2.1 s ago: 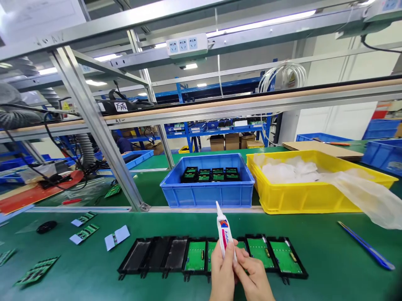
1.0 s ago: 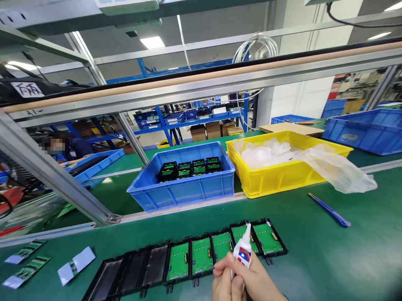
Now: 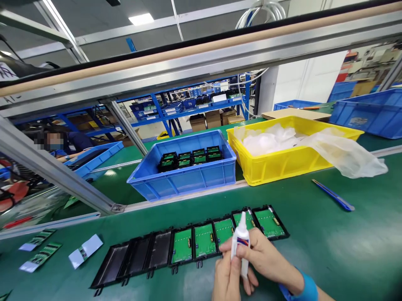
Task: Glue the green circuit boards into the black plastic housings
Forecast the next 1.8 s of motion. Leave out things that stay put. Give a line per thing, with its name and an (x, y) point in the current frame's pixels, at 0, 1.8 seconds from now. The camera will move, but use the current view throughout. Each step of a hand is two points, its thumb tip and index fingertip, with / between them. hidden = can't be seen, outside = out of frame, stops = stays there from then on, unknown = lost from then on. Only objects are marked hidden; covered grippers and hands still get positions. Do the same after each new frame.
left hand: (231, 252)/(242, 247) (232, 271)/(246, 278)

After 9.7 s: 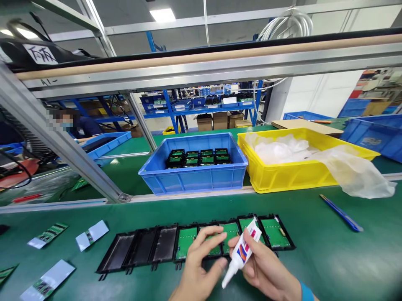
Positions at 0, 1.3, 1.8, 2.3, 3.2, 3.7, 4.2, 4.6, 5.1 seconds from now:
white glue tube: (242, 253) (231, 233) (228, 226) (229, 232) (235, 236) (243, 223) (250, 218) (241, 223) (236, 227)
left hand: (226, 257)/(226, 232) (232, 232)/(229, 228) (238, 240)/(236, 233) (234, 236)/(236, 241) (243, 248)/(239, 251) (229, 249)/(230, 235) (231, 262)/(225, 218) (231, 258)/(224, 219) (232, 258)/(221, 221)
right hand: (240, 232)/(230, 251) (243, 253)/(233, 247) (233, 243)/(237, 251) (233, 252)/(231, 237) (238, 243)/(235, 238) (250, 226)/(242, 223) (252, 220)/(247, 215) (248, 233)/(239, 218) (249, 235)/(237, 228)

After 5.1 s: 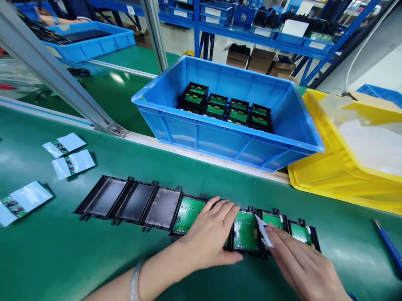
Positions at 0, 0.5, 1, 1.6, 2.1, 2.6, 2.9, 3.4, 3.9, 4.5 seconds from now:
white glue tube: (264, 232) (261, 230) (260, 230) (260, 230) (259, 230) (289, 220) (271, 233) (254, 237) stops
left hand: (244, 260)/(240, 209) (242, 259)/(241, 209) (243, 260)/(241, 209) (243, 260)/(240, 209) (244, 261)/(241, 209) (244, 262)/(241, 208) (242, 265)/(242, 209) (236, 256)/(244, 209) stops
right hand: (285, 255)/(266, 235) (282, 257)/(261, 236) (279, 259)/(262, 236) (282, 256)/(262, 237) (278, 253)/(260, 234) (290, 224)/(287, 220) (273, 232)/(268, 233) (255, 236)/(251, 240) (253, 238)/(249, 241) (254, 235)/(256, 243)

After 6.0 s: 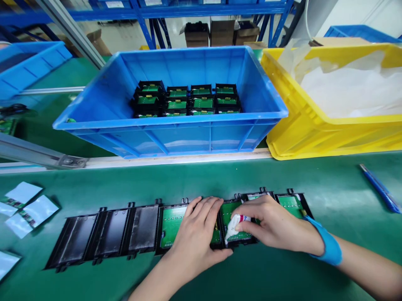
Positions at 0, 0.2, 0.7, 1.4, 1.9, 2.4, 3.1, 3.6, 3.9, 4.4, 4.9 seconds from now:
white glue tube: (236, 225) (236, 224) (232, 236) (227, 219) (206, 229) (203, 229) (210, 226) (209, 227) (205, 230) (225, 205) (203, 229)
left hand: (228, 248)/(226, 203) (228, 247)/(226, 202) (228, 246)/(226, 203) (200, 259)/(198, 206) (205, 260)/(197, 207) (204, 262)/(196, 208) (205, 261)/(196, 209) (205, 262)/(195, 209) (205, 261)/(196, 209) (206, 265)/(195, 210) (200, 263)/(197, 209)
right hand: (235, 222)/(236, 228) (235, 223)/(237, 228) (237, 235)/(235, 237) (237, 223)/(228, 215) (225, 252)/(212, 234) (220, 253)/(211, 233) (227, 247)/(214, 232) (227, 249)/(213, 233) (222, 248)/(211, 235) (226, 210)/(226, 201) (201, 228)/(208, 233)

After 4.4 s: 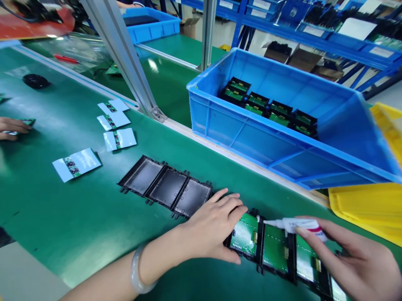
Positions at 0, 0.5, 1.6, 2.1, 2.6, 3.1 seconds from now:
white glue tube: (299, 227) (259, 234) (252, 234) (253, 232) (254, 232) (272, 229)
left hand: (243, 266)/(250, 211) (235, 260)/(251, 211) unknown
right hand: (303, 233)/(298, 223) (260, 232)/(259, 240) (253, 233)/(252, 239) (254, 230)/(251, 234) (256, 230)/(251, 230) (276, 230)/(266, 231)

